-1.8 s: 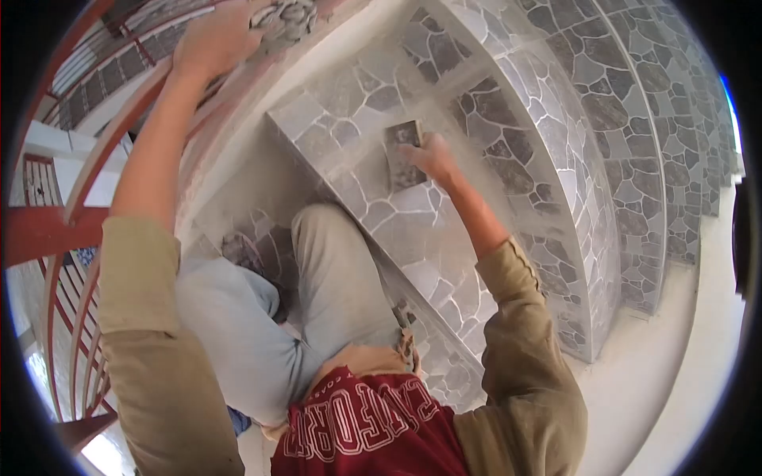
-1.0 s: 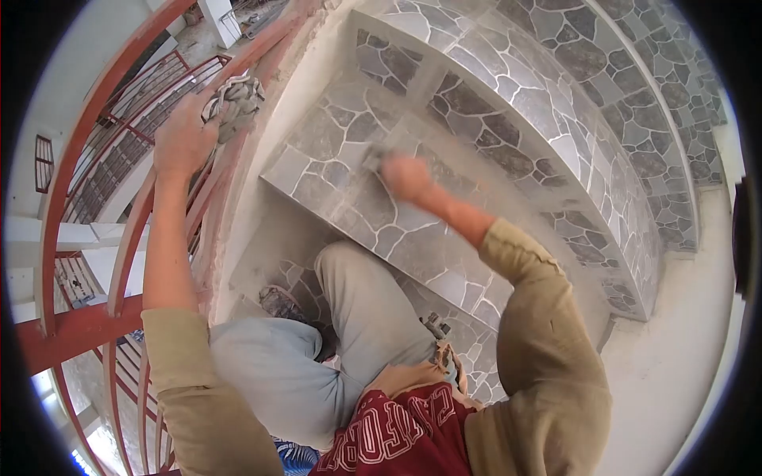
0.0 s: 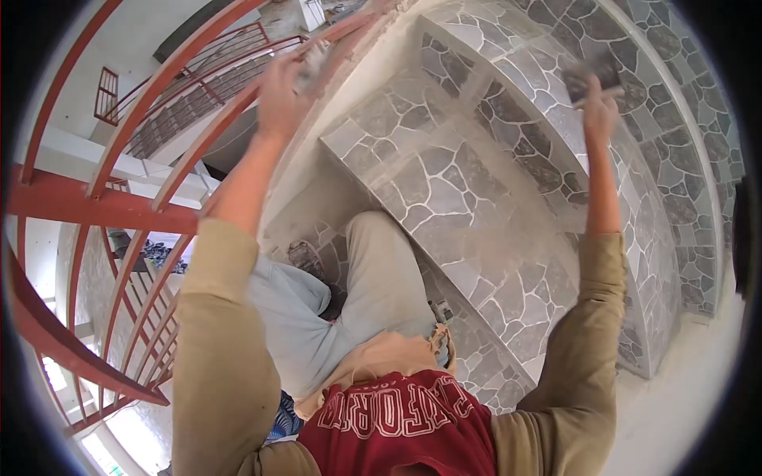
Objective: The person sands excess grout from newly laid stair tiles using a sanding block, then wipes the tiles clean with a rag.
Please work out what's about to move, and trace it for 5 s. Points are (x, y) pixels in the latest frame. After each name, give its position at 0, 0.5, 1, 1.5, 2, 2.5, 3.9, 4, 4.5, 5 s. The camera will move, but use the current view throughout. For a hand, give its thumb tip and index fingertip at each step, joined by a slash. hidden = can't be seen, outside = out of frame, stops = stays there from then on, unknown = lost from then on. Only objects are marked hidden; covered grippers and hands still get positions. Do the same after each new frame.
dark flat scraper with pale handle (sanding block): (592, 79) (603, 123) stops
black and white striped rag: (306, 69) (344, 137) (408, 90) (396, 102) (404, 89) (408, 86) (376, 84) (371, 98) (414, 98) (409, 88)
left hand: (309, 79)/(307, 54) (361, 145)/(358, 120) (421, 93)/(424, 78) (420, 104)/(409, 84) (422, 91)/(414, 75) (418, 88)/(418, 77) (389, 99)/(394, 97) (390, 105)/(398, 102) (428, 99)/(430, 89) (421, 86)/(425, 75)
right hand: (590, 76)/(585, 94) (607, 121)/(599, 125) (604, 120)/(596, 125) (603, 120)/(594, 125) (604, 121)/(595, 126) (602, 118)/(595, 123) (606, 122)/(596, 121) (606, 122)/(597, 122) (606, 122)/(593, 130) (604, 118)/(594, 128)

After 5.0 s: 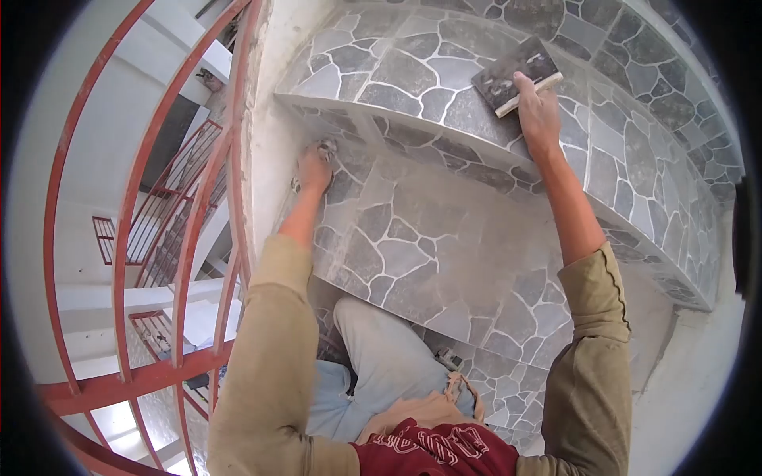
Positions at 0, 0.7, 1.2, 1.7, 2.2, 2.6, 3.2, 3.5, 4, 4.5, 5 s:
dark flat scraper with pale handle (sanding block): (517, 77) (512, 73) (510, 74) (513, 75) (509, 73) (507, 64) (496, 75) stops
black and white striped rag: (316, 163) (322, 210) (288, 247) (315, 261) (340, 223) (346, 197) (333, 218) (346, 242) (342, 242) (354, 195) (290, 283)
left hand: (326, 155)/(324, 141) (338, 200)/(335, 188) (299, 239)/(293, 228) (333, 268)/(330, 250) (358, 232)/(365, 213) (361, 207)/(368, 188) (350, 222)/(355, 201) (363, 248)/(365, 224) (359, 250)/(363, 227) (370, 198)/(377, 177) (282, 292)/(288, 274)
right hand: (518, 73)/(516, 92) (512, 65)/(512, 83) (508, 71)/(515, 90) (512, 73)/(517, 85) (510, 69)/(512, 87) (511, 58)/(508, 86) (500, 69)/(505, 84) (506, 65)/(502, 86) (503, 64)/(499, 85) (496, 65)/(493, 85) (501, 65)/(506, 79)

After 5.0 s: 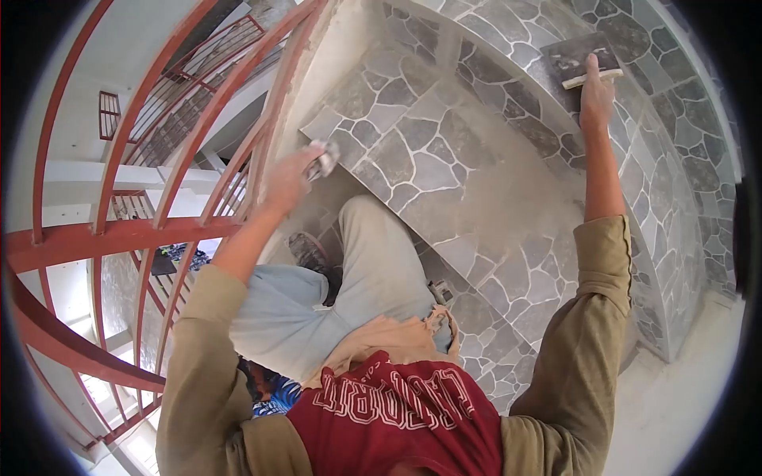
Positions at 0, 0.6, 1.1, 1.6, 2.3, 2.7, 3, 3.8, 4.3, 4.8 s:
dark flat scraper with pale handle (sanding block): (581, 62) (580, 59) (591, 72) (429, 121) (436, 108) (434, 100) (431, 109) (429, 101) (419, 129) (434, 133)
black and white striped rag: (319, 159) (417, 98) (260, 141) (287, 79) (317, 67) (315, 66) (309, 66) (293, 68) (277, 66) (278, 65)
left hand: (306, 167)/(321, 149) (431, 107)/(441, 92) (259, 142)/(272, 129) (272, 69)/(275, 52) (273, 36)/(281, 24) (275, 38)/(283, 28) (266, 38)/(275, 29) (243, 40)/(249, 30) (229, 43)/(236, 32) (230, 44)/(235, 33)
right hand: (591, 55)/(585, 68) (594, 52)/(580, 64) (599, 59)/(591, 64) (438, 112)/(436, 109) (442, 105)/(444, 101) (443, 110)/(446, 106) (439, 109)/(442, 104) (435, 106)/(439, 105) (434, 137)/(421, 120) (449, 136)/(435, 119)

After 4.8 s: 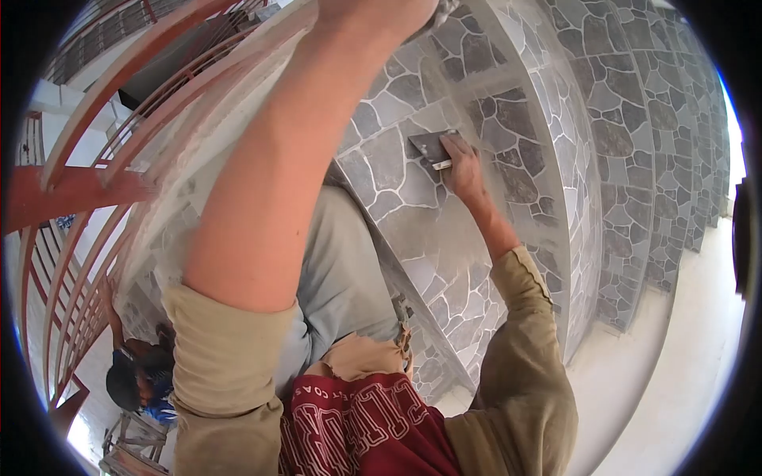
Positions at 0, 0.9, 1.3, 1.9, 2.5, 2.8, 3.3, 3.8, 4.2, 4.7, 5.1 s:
dark flat scraper with pale handle (sanding block): (433, 148) (436, 118) (434, 131) (434, 130) (429, 125) (429, 117) (432, 118) (435, 117) (424, 114) (347, 180) (383, 126)
black and white striped rag: (442, 13) (425, 21) (435, 17) (444, 17) (430, 16) (430, 14) (430, 10) (449, 14) (435, 16) (385, 13) (382, 25)
right hand: (446, 157)/(440, 136) (452, 124)/(442, 108) (449, 135)/(441, 119) (447, 128)/(439, 114) (445, 126)/(439, 113) (440, 123)/(436, 108) (446, 123)/(440, 107) (444, 120)/(440, 103) (438, 122)/(436, 106) (372, 184)/(360, 164) (409, 142)/(398, 115)

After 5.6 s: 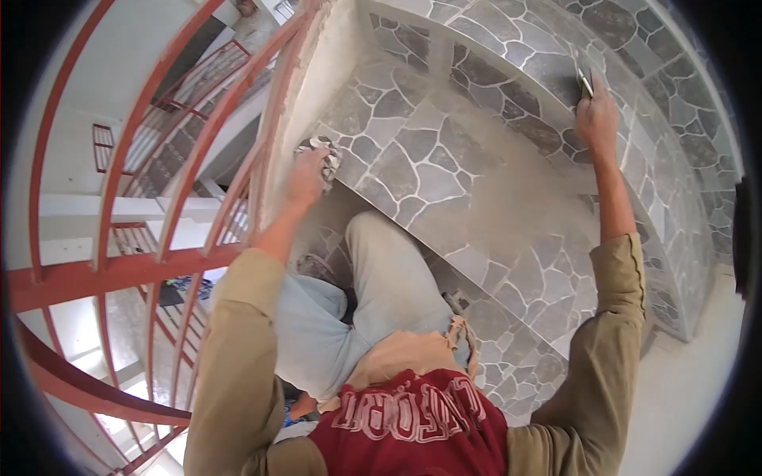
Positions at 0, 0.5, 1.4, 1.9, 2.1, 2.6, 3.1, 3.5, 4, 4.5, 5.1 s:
black and white striped rag: (319, 162) (338, 118) (426, 197) (478, 253) (511, 228) (549, 309) (330, 156) (351, 108) (378, 72) (401, 90) (376, 81)
left hand: (320, 163)/(324, 151) (353, 115)/(349, 99) (417, 206)/(426, 185) (494, 271)/(504, 258) (493, 235)/(509, 209) (535, 295)/(542, 289) (326, 145)/(320, 142) (370, 111)/(345, 98) (394, 71)/(385, 59) (410, 91)/(407, 78) (376, 76)/(374, 64)

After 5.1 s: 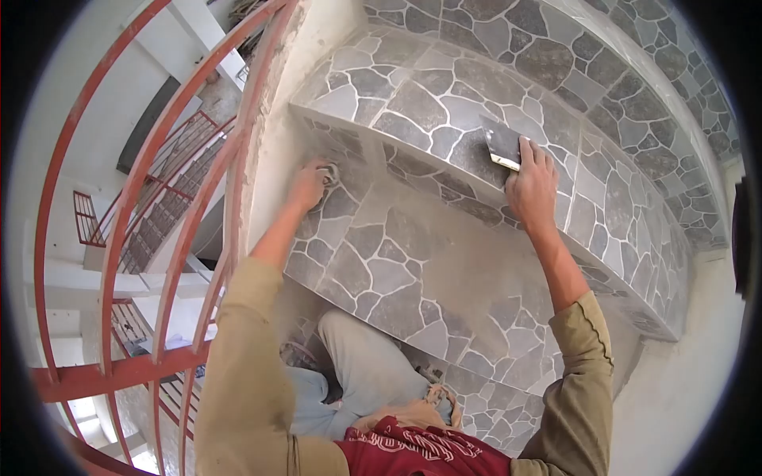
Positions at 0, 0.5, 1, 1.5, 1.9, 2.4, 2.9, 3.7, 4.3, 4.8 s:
dark flat scraper with pale handle (sanding block): (502, 144) (503, 146) (502, 145) (500, 144) (500, 143) (501, 145) (513, 141) (303, 178) (311, 169) (308, 164)
black and white striped rag: (323, 177) (448, 246) (399, 215) (426, 226) (309, 201) (325, 184) (435, 220) (217, 158) stops
left hand: (322, 174)/(318, 160) (436, 241)/(443, 227) (395, 222)/(400, 213) (443, 230)/(439, 219) (330, 200)/(327, 190) (334, 184)/(325, 176) (420, 224)/(428, 213) (231, 163)/(211, 160) stops
right hand: (521, 171)/(527, 135) (520, 173)/(527, 139) (517, 172)/(524, 139) (518, 174)/(524, 140) (516, 171)/(524, 138) (516, 174)/(524, 143) (521, 173)/(530, 143) (294, 192)/(297, 190) (305, 169)/(308, 172) (304, 161)/(307, 163)

